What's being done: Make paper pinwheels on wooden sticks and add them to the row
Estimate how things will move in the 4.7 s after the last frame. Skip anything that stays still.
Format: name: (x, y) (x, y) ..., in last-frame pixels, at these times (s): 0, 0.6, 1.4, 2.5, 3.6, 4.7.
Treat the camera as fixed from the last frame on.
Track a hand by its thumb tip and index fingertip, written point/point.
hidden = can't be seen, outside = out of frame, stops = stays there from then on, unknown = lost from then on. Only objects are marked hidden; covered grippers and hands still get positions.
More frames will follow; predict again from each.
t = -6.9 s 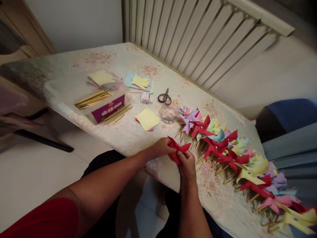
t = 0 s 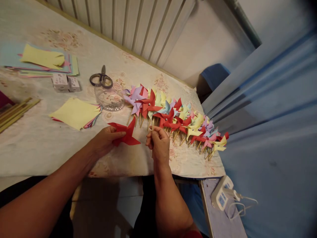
red paper pinwheel: (126, 134) (123, 135) (117, 137) (112, 139) stops
thin wooden stick: (152, 130) (138, 138) (125, 145) (120, 146) stops
left hand: (129, 134)/(128, 133) (123, 134)/(122, 131) (121, 138)/(116, 139) (119, 137)/(109, 138) stops
right hand: (152, 131)/(150, 128) (137, 135)/(137, 131) (120, 142)/(121, 138) (116, 143)/(119, 143) stops

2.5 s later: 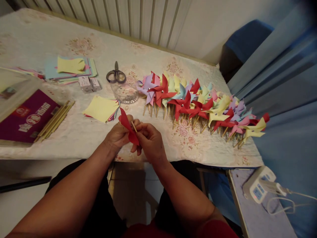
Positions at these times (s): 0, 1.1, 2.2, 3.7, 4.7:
red paper pinwheel: (129, 128) (130, 127) (130, 126) (133, 124) (134, 122)
left hand: (135, 125)/(127, 127) (135, 128)/(129, 127) (136, 127)/(128, 126) (137, 124)/(131, 122) (136, 121)/(133, 117)
right hand: (133, 130)/(136, 130) (132, 130)/(136, 130) (133, 128)/(135, 130) (136, 130)/(136, 129) (140, 132)/(140, 130)

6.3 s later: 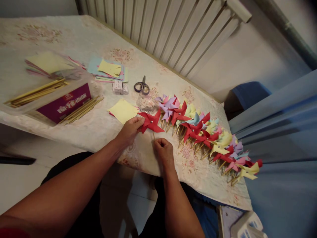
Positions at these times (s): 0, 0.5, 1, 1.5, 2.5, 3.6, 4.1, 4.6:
red paper pinwheel: (151, 122) (152, 122) (153, 122) (155, 121) (152, 137) stops
thin wooden stick: (154, 135) (153, 135) (154, 135) (156, 134) (161, 150) stops
left hand: (147, 120)/(144, 124) (148, 122)/(146, 124) (151, 124)/(147, 127) (151, 130)/(150, 127) (84, 130)/(86, 128) (71, 123)/(70, 123) (70, 124)/(69, 124) (68, 124)/(69, 125)
right hand: (155, 142)/(154, 145) (155, 142)/(154, 145) (156, 142)/(155, 145) (156, 141)/(156, 144) (174, 156)/(172, 155) (178, 152)/(175, 151) stops

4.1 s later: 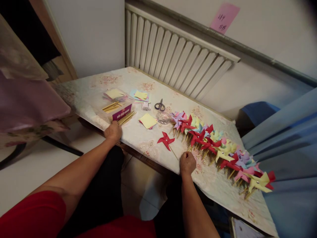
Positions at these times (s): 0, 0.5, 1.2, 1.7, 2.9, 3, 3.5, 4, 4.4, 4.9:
left hand: (120, 125)/(118, 126) (119, 125)/(119, 126) (158, 151)/(157, 153) (168, 153)/(167, 155) (169, 142)/(168, 141) stops
right hand: (187, 154)/(184, 154) (187, 154)/(184, 154) (175, 157)/(173, 156) (176, 151)/(176, 152) (183, 157)/(180, 156) (182, 157)/(180, 157) (182, 156)/(178, 156) (180, 153)/(175, 152) stops

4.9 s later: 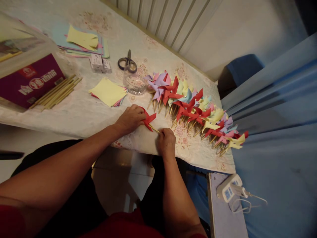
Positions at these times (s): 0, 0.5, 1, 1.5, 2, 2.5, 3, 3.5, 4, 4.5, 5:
red paper pinwheel: (147, 120) (147, 119) (148, 120) (146, 120) (140, 120) (135, 120) (137, 121) stops
thin wooden stick: (154, 130) (154, 130) (154, 130) (154, 130) (145, 133) (133, 136) stops
thin wooden stick: (157, 130) (157, 130) (158, 132) (159, 132) (146, 138) (136, 142) (154, 122) (154, 124) (153, 125) stops
left hand: (146, 121)/(144, 120) (146, 121)/(145, 120) (146, 121)/(145, 120) (141, 117)/(143, 115) (129, 108)/(132, 108) (128, 108)/(130, 109) (134, 118)/(135, 121) (135, 119)/(134, 122) (134, 119)/(135, 122) (134, 120)/(135, 122) (139, 125)/(135, 122)
right hand: (162, 133)/(158, 134) (161, 133)/(157, 134) (163, 135)/(160, 136) (164, 135)/(162, 137) (152, 140)/(148, 141) (143, 142)/(138, 143) (165, 124)/(161, 125) (163, 126)/(159, 126) (161, 126)/(157, 126) (158, 125)/(154, 126) (158, 125)/(154, 126)

